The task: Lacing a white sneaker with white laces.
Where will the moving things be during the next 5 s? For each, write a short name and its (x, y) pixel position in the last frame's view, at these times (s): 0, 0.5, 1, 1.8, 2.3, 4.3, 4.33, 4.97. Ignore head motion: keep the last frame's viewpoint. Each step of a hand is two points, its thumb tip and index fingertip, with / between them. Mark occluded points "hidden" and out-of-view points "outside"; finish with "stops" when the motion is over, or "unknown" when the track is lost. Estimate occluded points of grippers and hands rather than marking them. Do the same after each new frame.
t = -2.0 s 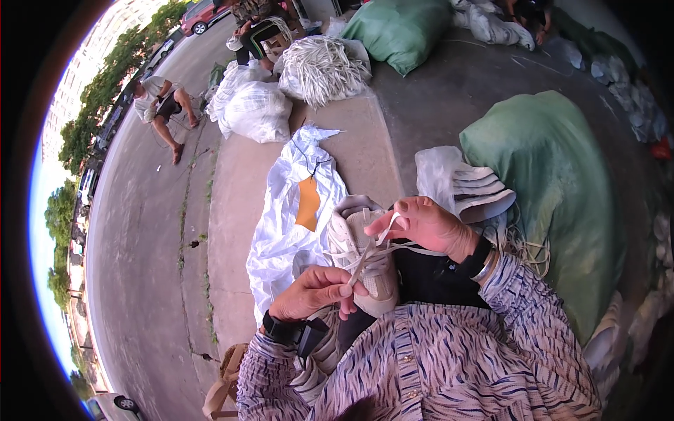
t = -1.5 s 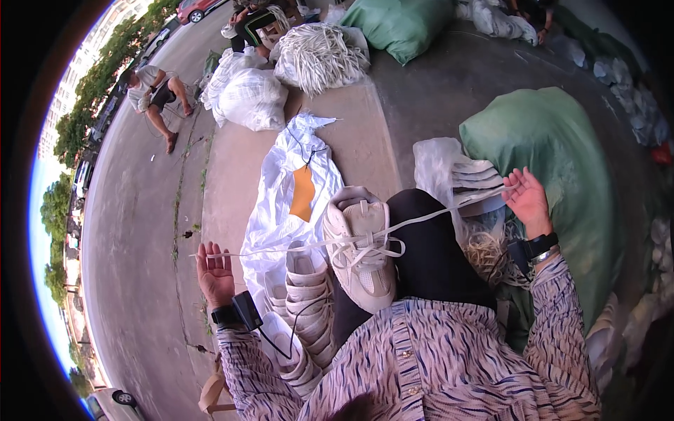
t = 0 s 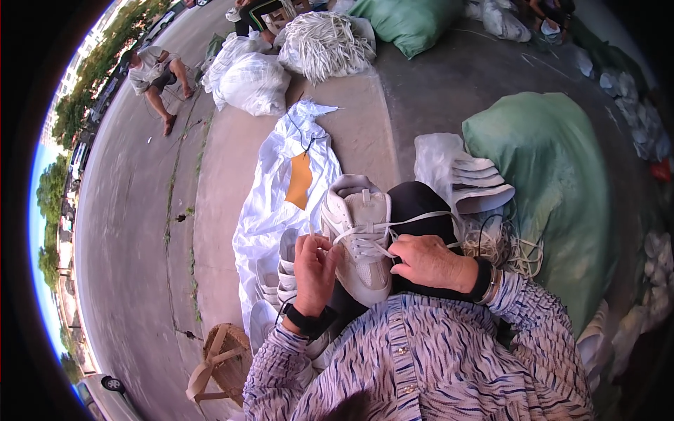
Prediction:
white shoelace: (364, 237) (366, 235) (364, 232) (359, 236) (360, 238) (367, 243) (367, 243) (393, 240)
left hand: (337, 248)/(328, 247) (315, 218)/(317, 214) (261, 221)/(263, 215) (304, 234)/(306, 227) (329, 237)/(331, 240) (349, 231)/(353, 222) (351, 231)/(355, 221) (377, 247)/(375, 240)
right hand: (399, 265)/(396, 253) (392, 229)/(390, 230) (403, 215)/(399, 205) (409, 212)/(403, 206) (388, 225)/(390, 224) (388, 225)/(383, 219) (387, 224)/(382, 219) (397, 219)/(394, 210)

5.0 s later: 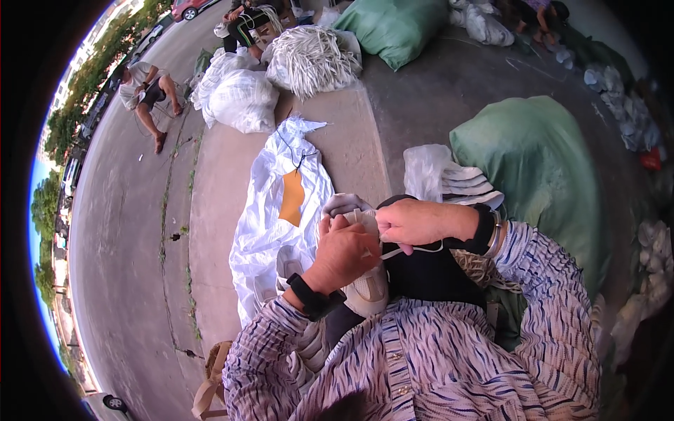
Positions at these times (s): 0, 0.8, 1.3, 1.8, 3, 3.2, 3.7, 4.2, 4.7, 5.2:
white shoelace: (388, 254) (357, 256) (357, 260) (365, 255) (362, 244) (361, 245) (357, 246) (358, 251) stops
left hand: (373, 261)/(371, 254) (328, 252)/(330, 242) (334, 254)/(331, 245) (348, 256)/(341, 250) (184, 214)/(194, 214) (173, 246)/(179, 241) (265, 233)/(274, 235) (331, 247)/(335, 256) (331, 247)/(336, 256) (340, 243)/(333, 244)
right hand: (391, 234)/(388, 225) (362, 226)/(358, 224) (351, 230)/(346, 227) (383, 253)/(387, 262) (571, 154)/(569, 158) (561, 173)/(555, 178) (401, 218)/(396, 215) (384, 227)/(388, 225) (382, 234)/(384, 237) (387, 230)/(385, 225)

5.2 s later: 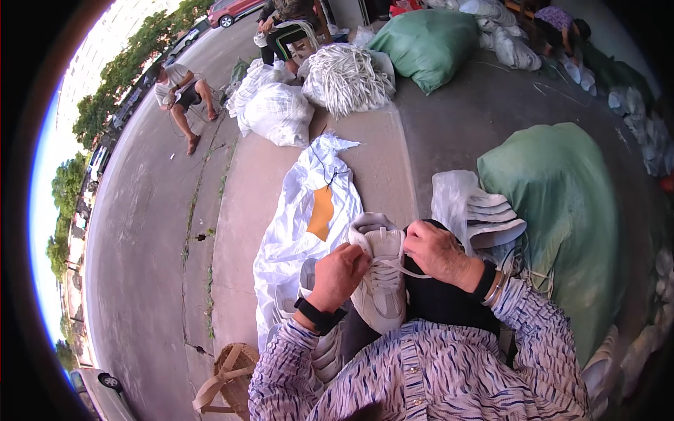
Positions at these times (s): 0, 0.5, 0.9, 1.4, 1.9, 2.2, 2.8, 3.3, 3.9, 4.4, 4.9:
white shoelace: (385, 270) (387, 273) (388, 272) (381, 275) (374, 261) (382, 258) (383, 262) (384, 265) stops
left hand: (365, 259)/(359, 260) (374, 258)/(370, 249) (383, 231)/(384, 237) (373, 234)/(379, 233) (356, 222)/(371, 230) (299, 232)/(313, 232) (256, 236)/(264, 231) (361, 261)/(354, 258) (304, 246)/(316, 259) (257, 225)/(266, 222) (357, 257)/(357, 265)
right hand: (411, 250)/(409, 246) (405, 248)/(397, 241) (401, 246)/(402, 240) (374, 251)/(375, 247) (448, 176)/(438, 175) (485, 177)/(481, 178) (431, 222)/(433, 220) (410, 246)/(415, 246) (409, 246)/(408, 241) (405, 246)/(399, 241) (406, 182)/(404, 185)

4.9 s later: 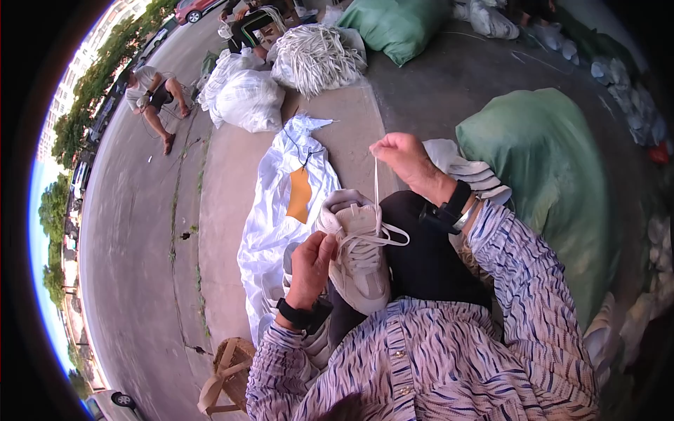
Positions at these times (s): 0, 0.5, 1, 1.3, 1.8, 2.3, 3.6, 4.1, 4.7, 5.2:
white sneaker: (355, 252) (356, 252) (355, 254) (355, 256) (355, 254) (353, 252) (376, 247) (359, 254) hidden hidden
white shoelace: (364, 243) (362, 244) (362, 246) (363, 248) (364, 246) (363, 244) (407, 244) (365, 243) hidden hidden
white sneaker: hidden hidden hidden hidden hidden hidden (314, 278) (286, 269) (339, 256) (344, 255)
left hand: (332, 237)/(334, 245) (332, 237)/(333, 243) (333, 232)/(336, 243) (338, 230)/(334, 233) (331, 226)/(338, 236) (323, 234)/(334, 246) (291, 241)/(288, 233) (240, 246)/(249, 229) (313, 207)/(312, 207) (309, 231)/(300, 222)
right hand: (377, 153)/(376, 157) (387, 231)/(388, 224) (365, 220)/(368, 216) (349, 225)/(345, 221) (372, 195)/(373, 195) (398, 199)/(389, 195) (380, 201)/(365, 195) (332, 210)/(327, 206) (346, 193)/(344, 177) (347, 202)/(348, 198)

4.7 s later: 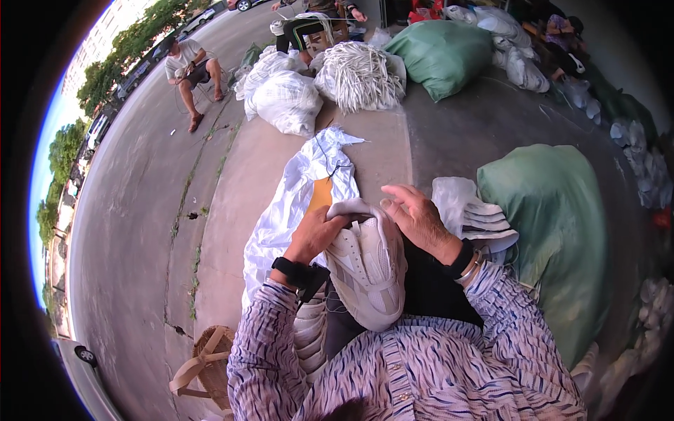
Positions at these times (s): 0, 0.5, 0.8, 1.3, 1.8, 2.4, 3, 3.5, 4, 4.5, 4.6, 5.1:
white sneaker: (365, 263) (368, 263) (368, 261) (369, 260) (373, 263) (377, 270) (382, 267) (381, 259) stops
left hand: (347, 215)/(343, 215) (338, 235)/(328, 226) (333, 226)/(343, 228) (328, 254)/(327, 239) (331, 227)/(328, 216) (379, 261)/(367, 211) (379, 263)/(371, 208) outside/(552, 374) (548, 382)/(560, 369) (559, 367)/(559, 356) (565, 364)/(564, 350) (531, 375)/(524, 367)
right hand: (384, 208)/(382, 193) (379, 217)/(378, 213) (368, 225)/(375, 210) (391, 222)/(382, 211) (398, 236)/(390, 219) (412, 254)/(399, 237) (409, 269)/(401, 263) (494, 298)/(494, 294) (486, 317)/(492, 309) (483, 296)/(482, 298) stops

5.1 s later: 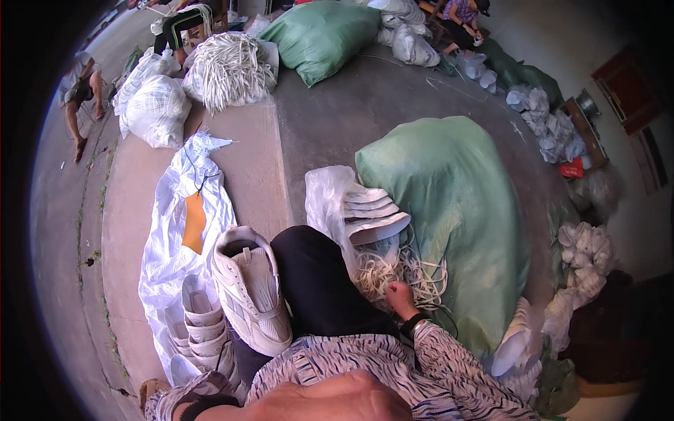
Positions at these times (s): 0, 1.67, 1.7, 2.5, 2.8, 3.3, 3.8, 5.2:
white shoelace: (391, 286) (319, 279) (317, 280) (288, 315) (281, 290) (277, 299) (278, 300) (272, 309)
left hand: outside (247, 315)/(258, 328) (244, 321)/(253, 330) (257, 310)/(253, 298) (263, 292)/(231, 243) (257, 296)/(222, 255) (255, 293)/(218, 253) (268, 361)/(266, 353)
right hand: (385, 287)/(386, 287) (383, 211)/(373, 205) (396, 210)/(388, 204) (303, 310)/(297, 312) (293, 290)/(288, 292) (281, 293)/(282, 291) (284, 294)/(285, 292) (277, 301)/(281, 299)

